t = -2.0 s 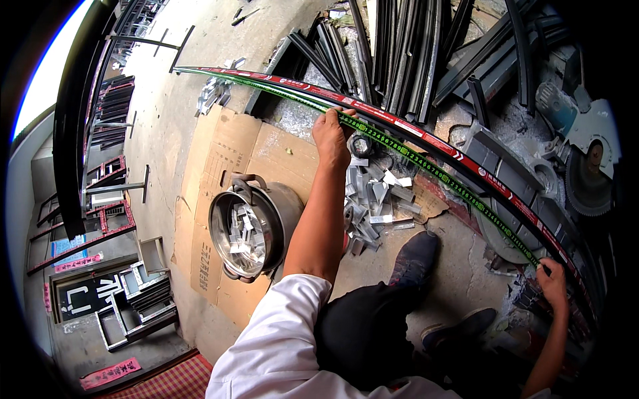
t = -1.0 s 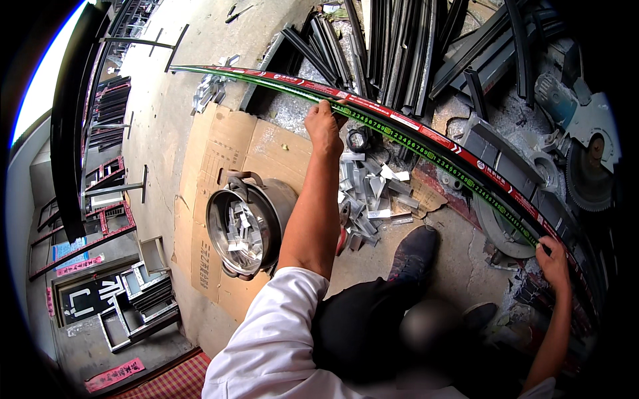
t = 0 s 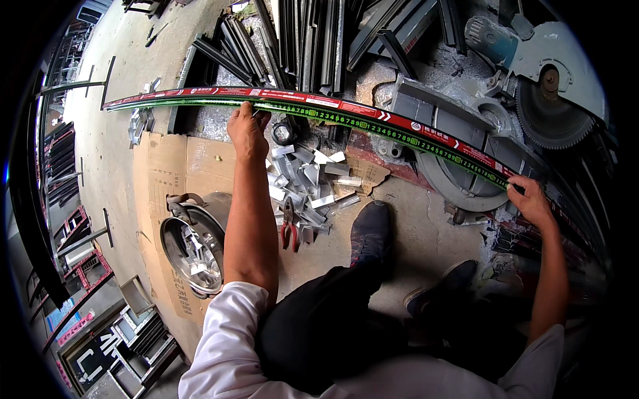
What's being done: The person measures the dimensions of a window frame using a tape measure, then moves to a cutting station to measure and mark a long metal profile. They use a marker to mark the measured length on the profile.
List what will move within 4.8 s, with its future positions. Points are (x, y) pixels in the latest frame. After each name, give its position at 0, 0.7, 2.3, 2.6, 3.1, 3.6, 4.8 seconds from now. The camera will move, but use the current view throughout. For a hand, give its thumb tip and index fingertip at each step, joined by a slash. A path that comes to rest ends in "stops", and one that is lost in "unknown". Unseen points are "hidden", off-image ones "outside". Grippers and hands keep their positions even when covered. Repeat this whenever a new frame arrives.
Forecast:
green tape measure with black case: (334, 118) (324, 109) (412, 134) (421, 136) (448, 149) stops
long black metal profile with red film: (369, 112) (345, 103) (436, 134) (449, 141) (466, 149) (466, 150) (474, 153)
left hand: (249, 100)/(255, 99) (252, 92)/(260, 96) (265, 99)/(266, 102) (353, 115)/(350, 101) (382, 135)/(389, 114) (380, 123)/(386, 111) unknown
right hand: (512, 187)/(514, 186) (513, 189)/(514, 187) (510, 189)/(510, 187) (508, 187)/(508, 182) (508, 186)/(510, 180) (505, 181)/(509, 177) (504, 177)/(507, 172)

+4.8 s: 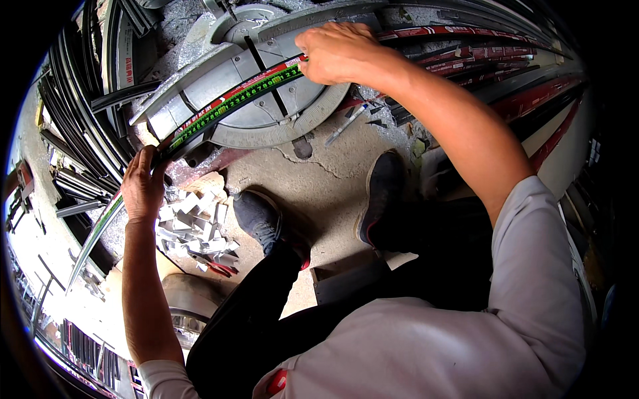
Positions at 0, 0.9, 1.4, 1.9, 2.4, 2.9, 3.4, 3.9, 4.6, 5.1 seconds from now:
green tape measure with black case: (222, 110) (261, 87) (208, 122) stops
long black metal profile with red film: (250, 83) (260, 75) (268, 73) stops
white marker with blue end: (346, 124) (346, 124) (346, 124) (346, 124) (346, 124) (346, 124) (346, 124) (346, 124) (340, 130) (365, 106)
translucent marker cap: (332, 140) (332, 140) (332, 140) (332, 140) (332, 140) (332, 140) (332, 140) (332, 140) (332, 140) (324, 129)
right hand: (307, 64)/(312, 52) (316, 62)/(313, 52) (314, 62)/(310, 50) (309, 65)/(312, 50) (307, 60)/(317, 42) (304, 55)/(324, 44) (301, 47)/(330, 45) (330, 23)/(348, 35) (341, 122)/(354, 124) (346, 116)/(349, 120)

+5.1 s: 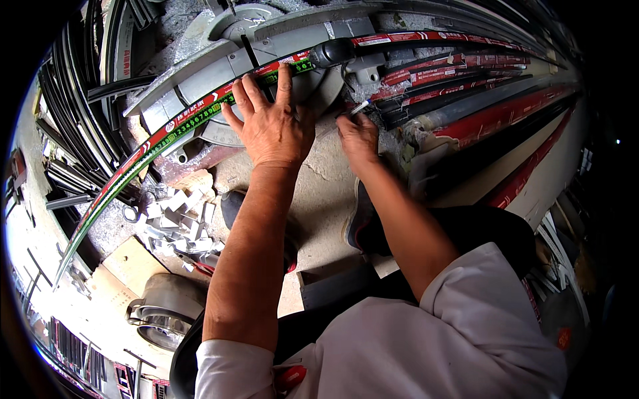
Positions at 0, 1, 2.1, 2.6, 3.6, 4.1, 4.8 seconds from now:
white marker with blue end: (357, 109) (358, 45) (297, 31) (296, 34) stops
translucent marker cap: (315, 129) (301, 107) hidden hidden (301, 108) stops
right hand: (338, 118)/(341, 122) (338, 49)/(341, 50) (291, 47)/(293, 48) stops

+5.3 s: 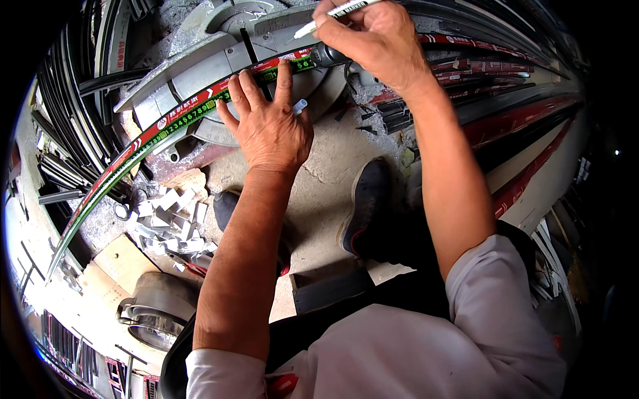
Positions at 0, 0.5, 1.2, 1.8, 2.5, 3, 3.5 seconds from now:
green tape measure with black case: (192, 116) (192, 115) (193, 114) (196, 112) (187, 118) (249, 151) (214, 205)
long black metal profile with red film: (263, 66) (263, 66) (263, 66) (263, 66) (263, 66) (263, 66) (242, 77)
white marker with blue end: (339, 12) (342, 72) (324, 76) (347, 131) (348, 139) stops
translucent marker cap: (300, 107) (299, 105) (299, 102) (326, 142) hidden hidden (332, 144)
right hand: (319, 26)/(319, 21) (324, 83)/(328, 82) (300, 87)/(306, 95) (349, 122)/(353, 131) (306, 74)/(305, 48) (313, 140)/(319, 115) (311, 187)/(314, 165)

